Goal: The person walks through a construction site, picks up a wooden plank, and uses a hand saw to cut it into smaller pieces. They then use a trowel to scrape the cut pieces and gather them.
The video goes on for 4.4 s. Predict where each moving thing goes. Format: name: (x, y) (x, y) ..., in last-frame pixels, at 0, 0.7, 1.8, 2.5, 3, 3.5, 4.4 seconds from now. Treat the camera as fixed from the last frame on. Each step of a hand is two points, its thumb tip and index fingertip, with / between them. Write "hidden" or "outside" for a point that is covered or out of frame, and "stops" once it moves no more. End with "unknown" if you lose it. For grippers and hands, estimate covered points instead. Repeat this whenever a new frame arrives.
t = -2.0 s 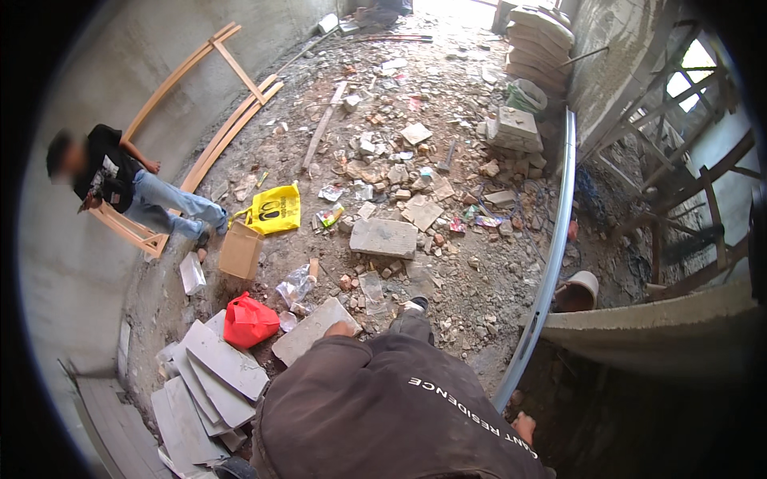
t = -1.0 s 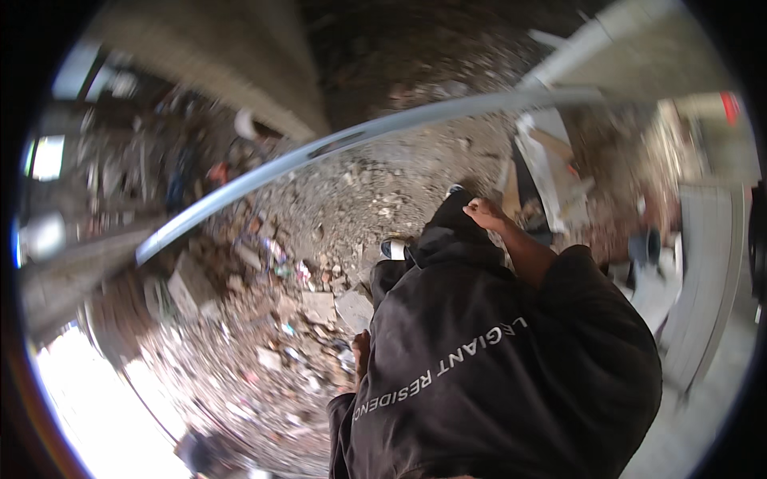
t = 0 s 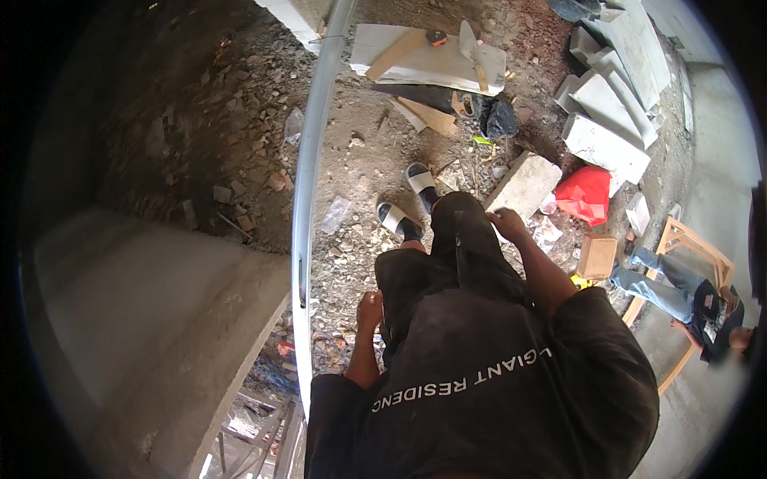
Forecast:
medium wooden plank: (429, 116) (429, 116) (419, 132) (420, 135) (430, 185) (390, 217) (399, 168)
long narrow wooden plank: hidden hidden (417, 114) (435, 169) (464, 225) (381, 224) (394, 175)
left hand: (380, 292)/(379, 296) (437, 262)/(422, 261) (434, 259)/(425, 257) (429, 260)/(420, 259) (426, 226)/(423, 228) (386, 225)/(383, 224) (404, 177)/(402, 184)
right hand: (486, 215)/(494, 215) (443, 141)/(457, 130) (419, 138)/(430, 128) (418, 138)/(425, 141) (434, 194)/(435, 191) (424, 180)/(424, 183) (386, 75)/(390, 81)

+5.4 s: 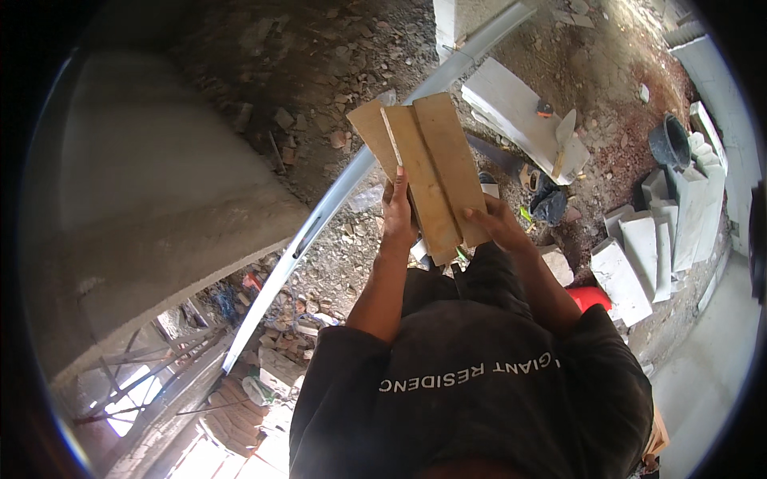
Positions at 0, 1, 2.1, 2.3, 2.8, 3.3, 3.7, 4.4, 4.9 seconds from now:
wide wooden plank: (381, 138) (424, 150) (400, 150) (427, 160) (476, 162) (549, 130) (541, 123) (517, 111) (502, 111)
medium wooden plank: (453, 168) (442, 208) (406, 224) (439, 240) (514, 223) (621, 135) (586, 118) (544, 115) (580, 147)
long narrow wooden plank: (419, 186) (371, 239) (332, 263) (350, 270) (378, 269) (518, 142) (519, 109) (505, 107) (511, 109)
left hand: (400, 169)/(412, 163) (396, 184)/(395, 166) (356, 185)/(367, 175) (371, 194)/(365, 171) (399, 200)/(395, 173) (478, 133)/(475, 130) (491, 110)/(485, 107) (484, 101)/(476, 96) (500, 114)/(499, 115)
right hand: (470, 211)/(463, 202) (486, 216)/(481, 191) (457, 220)/(458, 191) (476, 232)/(477, 206) (520, 226)/(521, 205) (594, 168)/(587, 160) (571, 149)/(568, 146) (538, 133)/(537, 131) (573, 165)/(575, 166)

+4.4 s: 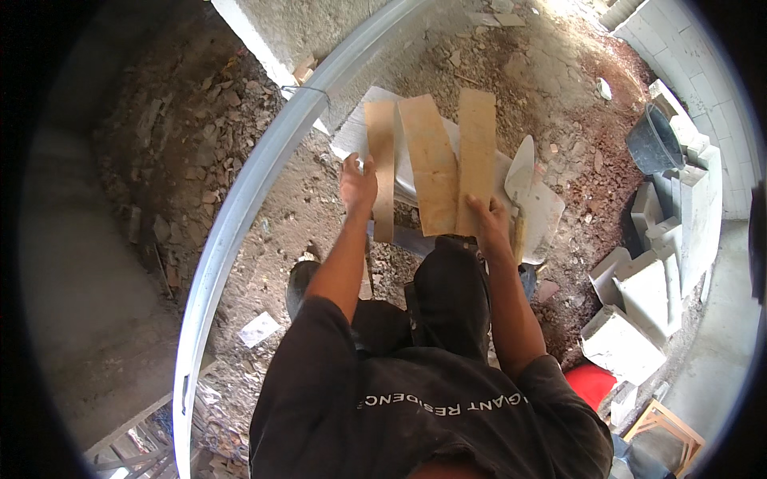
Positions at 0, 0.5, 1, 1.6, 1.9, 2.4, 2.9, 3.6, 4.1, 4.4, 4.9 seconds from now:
wide wooden plank: (430, 164) (410, 170) (391, 162) (380, 157) (361, 163) (367, 160) (386, 126) (414, 140) (422, 139) (417, 139) (424, 144)
medium wooden plank: (476, 162) (557, 204) (546, 218) stops
trowel with wooden handle: (520, 194) (520, 194) (520, 194) (520, 194) (520, 194) (520, 194) (520, 195) (505, 148) (552, 153) (449, 133) (463, 149)
left hand: (372, 163)/(360, 157) (403, 177)/(404, 179) (377, 168)/(379, 170) (370, 169)/(360, 167) (345, 170)/(344, 172) (358, 191)/(355, 189) (386, 152)/(378, 144) (403, 157)/(396, 148) (409, 158)/(399, 151) stops
right hand: (472, 198)/(470, 192) (542, 230)/(543, 229) (557, 235)/(565, 233) (443, 272)/(446, 252) (452, 271)/(452, 257) (468, 256)/(470, 252) (491, 251)/(510, 240) (504, 220)/(516, 194) (501, 221)/(512, 186) (472, 199)/(493, 172) (473, 221)/(485, 207)

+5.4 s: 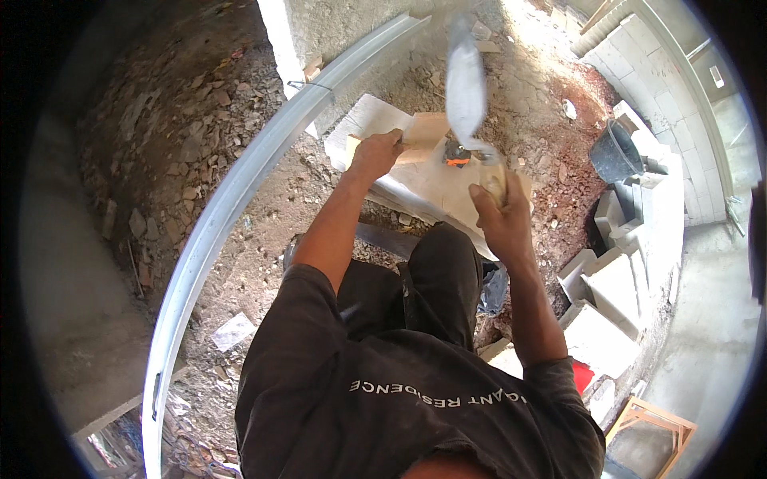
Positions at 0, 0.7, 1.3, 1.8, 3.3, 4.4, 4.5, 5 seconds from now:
wide wooden plank: (421, 137) (424, 119) (416, 110) (412, 129) (459, 85) (429, 129) (432, 77) (516, 36)
trowel with wooden handle: (472, 122) (475, 105) (473, 102) (448, 103) (515, 90) (442, 122) (480, 85) (565, 78)
left hand: (406, 145)/(395, 140) (394, 138)/(388, 124) (311, 167)/(302, 160) (356, 143)/(351, 137) (315, 169)/(321, 171) (318, 198)/(317, 200) (310, 199)/(312, 201) (308, 202)/(309, 201)
right hand: (477, 189)/(486, 176) (484, 165)/(492, 156) (481, 154)/(489, 153) (476, 152)/(484, 152) (539, 136)/(547, 126) (461, 152)/(472, 146) (484, 132)/(489, 135) (494, 129)/(505, 134)

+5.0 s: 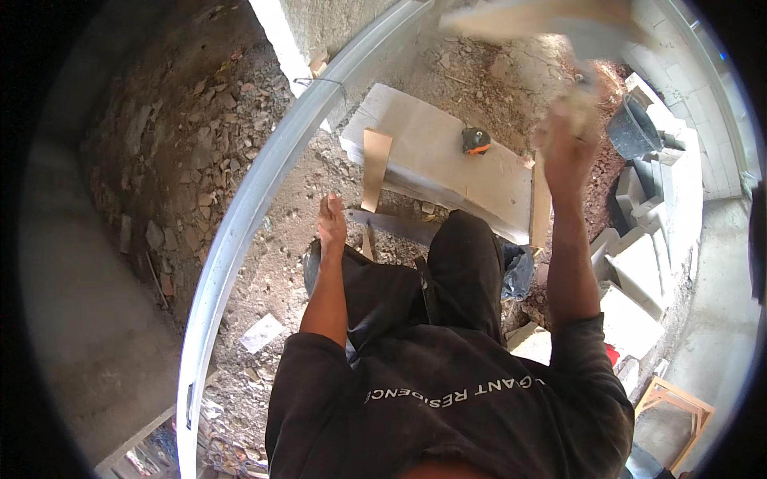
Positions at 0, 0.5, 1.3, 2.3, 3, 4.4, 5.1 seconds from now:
wide wooden plank: (539, 19) (505, 48) (457, 92) (455, 97) (444, 102) (535, 93) (482, 95)
trowel with wooden handle: (587, 60) (634, 105) (466, 108) (461, 117) (458, 130) (530, 99) (467, 126)
left hand: (333, 198)/(333, 196) (333, 195)/(335, 194) (332, 190)/(334, 189) (332, 198)/(334, 197) (404, 182)/(384, 153) (348, 187)/(332, 180) (370, 131)/(363, 122)
right hand: (524, 117)/(533, 121) (537, 130)/(542, 126) (475, 146)/(485, 150) (471, 159)/(480, 164) (466, 189)/(466, 191) (479, 151)/(488, 141) (475, 179)/(483, 172)

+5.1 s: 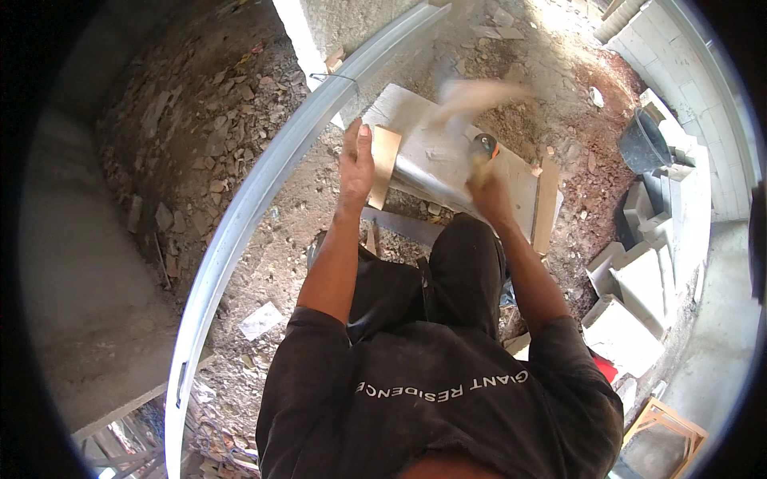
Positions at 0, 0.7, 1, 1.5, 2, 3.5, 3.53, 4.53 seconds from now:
wide wooden plank: (477, 98) (424, 128) (427, 106) (405, 122) (402, 122) (550, 185) (559, 177) hidden
medium wooden plank: (545, 208) (545, 208) (545, 208) (545, 208) (545, 208) (558, 209) (564, 206) hidden
long narrow wooden plank: (383, 166) (383, 166) (383, 166) (383, 166) (383, 166) (414, 172) (415, 170) (351, 172)
thin split wooden strip: hidden (408, 143) (390, 146) (378, 136) (361, 164) (382, 158) (381, 156) hidden
trowel with wooden handle: (464, 129) (442, 170) (434, 157) (507, 173) (510, 180) stops
left hand: (366, 131)/(361, 123) (405, 114)/(401, 107) (375, 119)/(364, 106) (391, 134)/(389, 132) (372, 162)/(371, 161) (402, 163)/(393, 155) (402, 160)/(393, 152) (338, 158)/(326, 151)
right hand: (470, 180)/(478, 174) (463, 193)/(471, 182) (462, 198)/(472, 194) (513, 210)/(531, 207) (410, 163)/(429, 141) (547, 230)/(550, 237) (549, 228)/(551, 233) (487, 292)/(499, 300)

